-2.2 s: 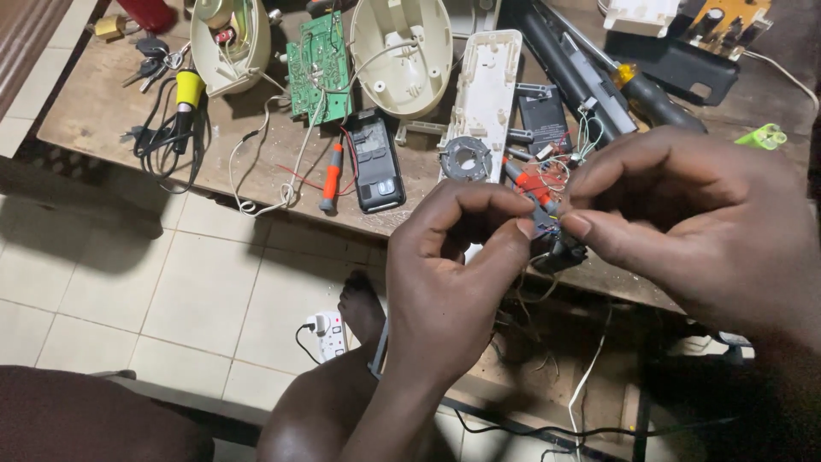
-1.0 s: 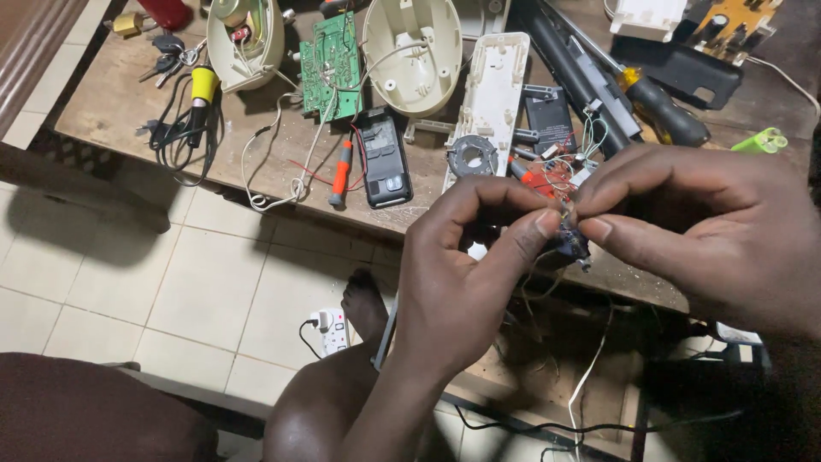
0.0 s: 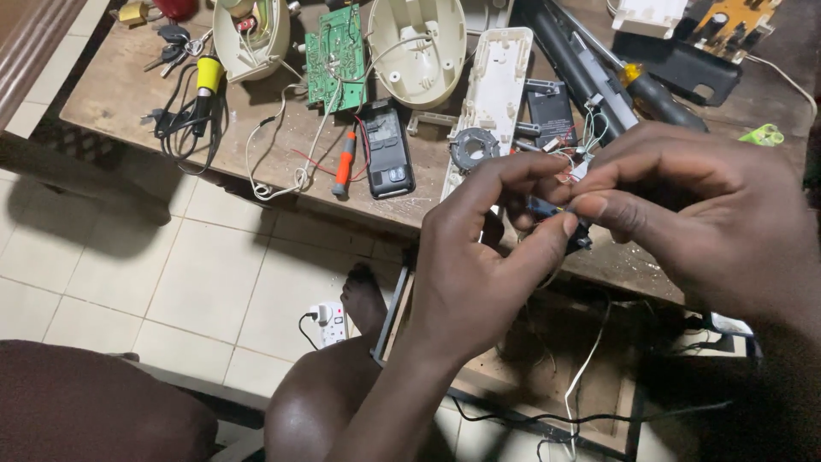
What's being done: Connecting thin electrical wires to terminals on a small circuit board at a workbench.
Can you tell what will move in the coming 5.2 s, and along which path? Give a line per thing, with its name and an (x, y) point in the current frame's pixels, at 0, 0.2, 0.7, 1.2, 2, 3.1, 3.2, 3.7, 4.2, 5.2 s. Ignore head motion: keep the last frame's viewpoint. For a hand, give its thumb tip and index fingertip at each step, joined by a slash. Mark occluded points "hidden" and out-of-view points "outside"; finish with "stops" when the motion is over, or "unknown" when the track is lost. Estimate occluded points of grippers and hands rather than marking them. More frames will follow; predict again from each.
small circuit board with thin wires: (564, 209) (566, 207) (558, 204) (563, 208) (565, 211) (571, 207) (566, 207) (562, 207) (519, 237) (531, 233)
left hand: (569, 217)/(563, 166) (552, 214)/(559, 171) (546, 217)/(541, 164) (549, 213)/(551, 164) (548, 212)/(553, 164) (547, 210)/(545, 158) (536, 206)/(536, 159) (542, 201)/(537, 176) (501, 177)/(503, 166) (496, 180)/(495, 171)
right hand: (577, 205)/(574, 193) (584, 192)/(582, 193) (575, 192)/(561, 187) (584, 208)/(585, 208) (575, 216)/(575, 209) (600, 193)/(598, 205) (608, 186)/(599, 196) (618, 180)/(605, 180) (611, 197)/(592, 181) (537, 265)/(537, 223)

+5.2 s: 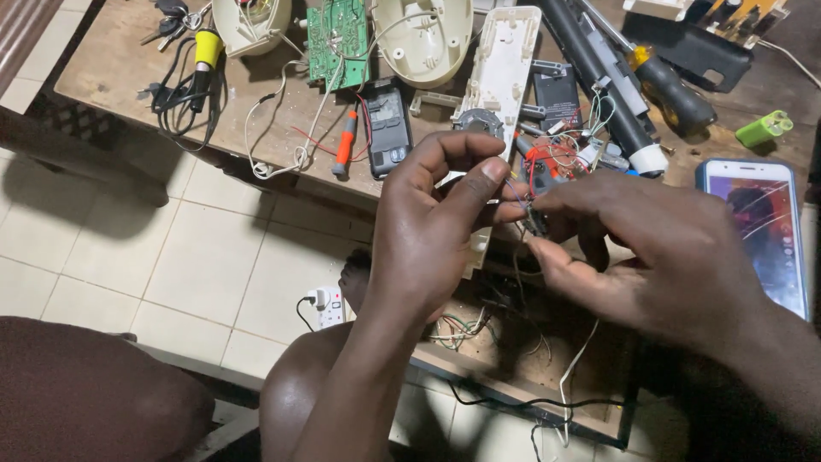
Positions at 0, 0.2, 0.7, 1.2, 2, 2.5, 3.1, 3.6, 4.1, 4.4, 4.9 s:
small circuit board with thin wires: (534, 216) (542, 204) (559, 194) (567, 194) (567, 190) (572, 191) (577, 186) (583, 184) (578, 188) (575, 194) (578, 201)
left hand: (499, 161)/(499, 152) (488, 154)/(491, 146) (517, 190)/(539, 140) (548, 202)/(556, 127) (556, 199)/(554, 136) (551, 197)/(553, 135) (542, 181)/(534, 118) (546, 191)/(531, 143) (546, 204)/(551, 152) (547, 206)/(561, 175) (535, 210)/(547, 166)
right hand: (538, 249)/(540, 206) (566, 230)/(559, 195) (587, 206)/(583, 186) (590, 203)/(585, 186) (584, 209)/(575, 190) (588, 207)/(592, 187) (601, 193)/(595, 170) (612, 178)/(603, 167) (599, 216)/(589, 168) (595, 226)/(583, 176) (594, 229)/(586, 185)

